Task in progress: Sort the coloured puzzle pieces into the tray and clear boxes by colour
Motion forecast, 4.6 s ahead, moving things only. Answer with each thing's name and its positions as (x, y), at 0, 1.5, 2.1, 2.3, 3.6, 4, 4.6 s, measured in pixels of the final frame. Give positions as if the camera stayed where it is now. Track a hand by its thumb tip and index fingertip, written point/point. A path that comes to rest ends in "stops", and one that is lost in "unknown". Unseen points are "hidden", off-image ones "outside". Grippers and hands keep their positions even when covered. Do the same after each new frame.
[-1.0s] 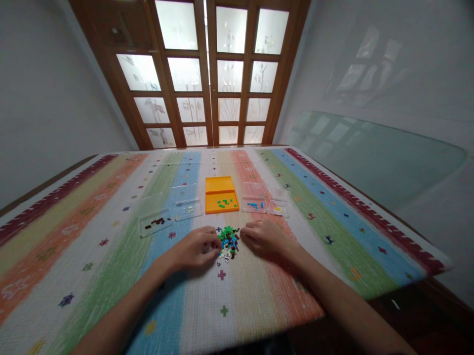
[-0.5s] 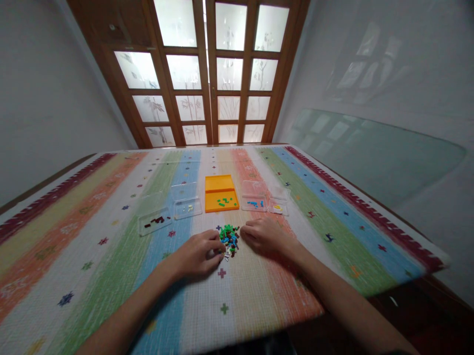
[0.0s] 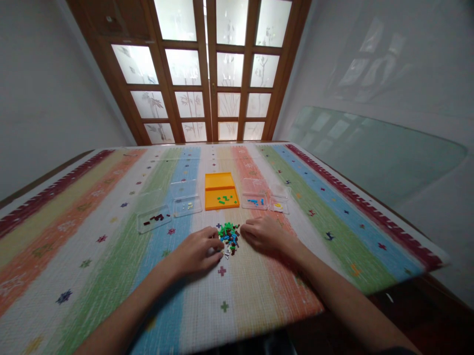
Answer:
white puzzle pieces: (223, 249) (221, 246) (221, 241) (211, 224) hidden hidden hidden
left hand: (221, 254)/(224, 256) (220, 250)/(220, 255) (221, 249)/(221, 252) (210, 229)/(209, 231) (212, 227)/(211, 232) (213, 230)/(209, 240) (214, 230)/(210, 240)
right hand: (246, 234)/(248, 239) (245, 234)/(248, 239) (246, 234)/(248, 239) (245, 234)/(248, 240) (241, 227)/(237, 228) (232, 226)/(225, 225) (233, 225)/(226, 228)

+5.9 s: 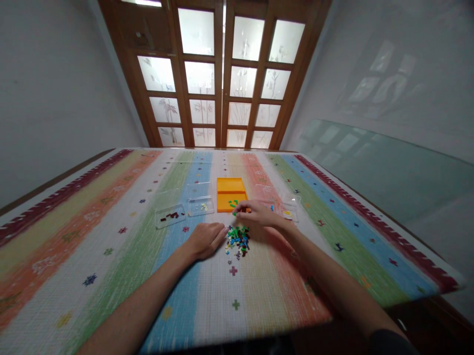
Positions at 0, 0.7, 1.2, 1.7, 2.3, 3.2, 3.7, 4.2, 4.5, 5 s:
green puzzle pieces: (235, 212) (225, 200) (226, 200) (227, 199) (229, 202) (229, 202) (229, 202) hidden hidden hidden
right hand: (237, 215)/(233, 216) (228, 200)/(223, 201) (228, 201)/(224, 201) (230, 201)/(226, 199) (246, 224)/(240, 226) (250, 242)/(249, 242) (254, 244)/(251, 242) (250, 244)/(245, 245) (247, 243)/(243, 244) (246, 246)/(240, 243)

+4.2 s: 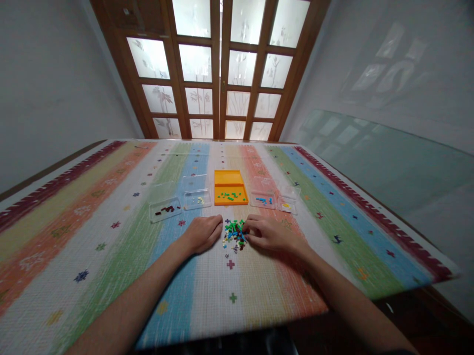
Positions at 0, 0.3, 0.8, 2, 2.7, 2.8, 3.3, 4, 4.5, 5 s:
blue puzzle pieces: (244, 234) (242, 233) (242, 233) (240, 233) (259, 199) (265, 192) (268, 195) (268, 200) stops
right hand: (247, 237)/(242, 238) (245, 237)/(240, 238) (243, 239)/(238, 236) (242, 236)/(240, 236) (260, 199)/(258, 200) (265, 192)/(263, 194) (268, 195)/(264, 195) (272, 193)/(266, 192) (244, 227)/(237, 228) (230, 240)/(227, 241)

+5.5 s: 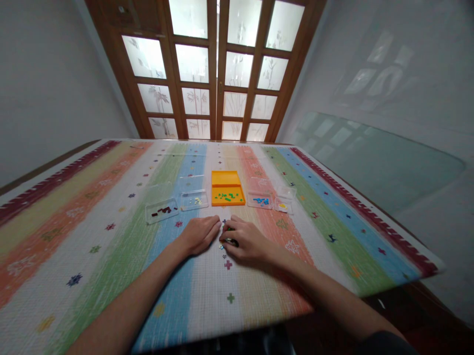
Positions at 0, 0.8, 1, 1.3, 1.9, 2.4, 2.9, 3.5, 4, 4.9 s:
yellow puzzle piece: (221, 242) (219, 237) (222, 233) (274, 192) (288, 198) (284, 206) stops
left hand: (220, 225)/(216, 233) (219, 223)/(215, 233) (219, 223)/(215, 233) (219, 223)/(215, 233) (219, 224)/(215, 233) (220, 224)/(215, 233) (220, 224)/(215, 233) (218, 226)/(215, 234) (226, 232)/(230, 232) (225, 232)/(225, 233)
right hand: (223, 243)/(221, 246) (221, 245)/(218, 243) (227, 235)/(224, 236) (274, 193)/(272, 195) (288, 200)/(285, 202) (290, 198)/(284, 198) (257, 211)/(249, 205) (250, 219)/(248, 221) (245, 228)/(242, 230) (237, 236)/(234, 234)

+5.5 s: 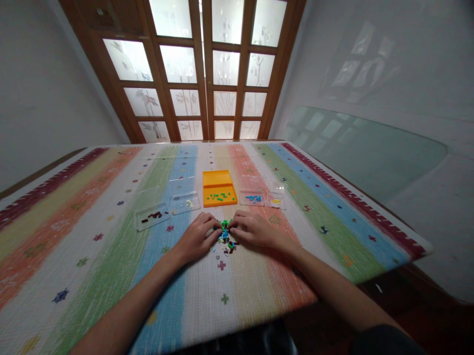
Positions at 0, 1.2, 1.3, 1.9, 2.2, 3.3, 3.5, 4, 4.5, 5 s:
dark brown puzzle pieces: (229, 229) (226, 227) (224, 225) (162, 203) (158, 207) (164, 206) stops
white puzzle pieces: hidden hidden hidden (212, 250) (212, 250) (212, 250) (212, 250) (211, 248) (213, 241) (211, 234)
left hand: (221, 231)/(223, 233) (223, 232)/(230, 225) (221, 231)/(228, 225) (163, 203)/(163, 202) (158, 207)/(156, 207) (211, 236)/(213, 238) (212, 235)/(216, 237) (212, 253)/(215, 247) (211, 243)/(215, 248) (208, 236)/(207, 246)
right hand: (232, 231)/(228, 232) (225, 226)/(226, 225) (227, 223)/(224, 222) (233, 220)/(229, 221) stops

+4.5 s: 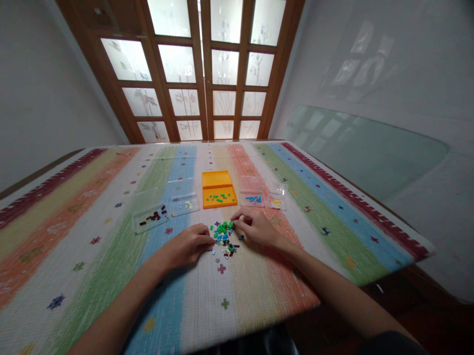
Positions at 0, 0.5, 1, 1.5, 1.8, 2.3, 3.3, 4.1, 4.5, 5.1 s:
white puzzle pieces: (213, 244) (210, 236) (187, 207) (179, 202) (181, 207) (181, 207) (181, 207) (181, 207) (181, 207) hidden
left hand: (211, 245)/(215, 251) (208, 239)/(207, 248) (186, 209)/(187, 212) (179, 203)/(182, 205) (173, 204)/(183, 200) (200, 219)/(208, 216) (207, 221)/(211, 222) stops

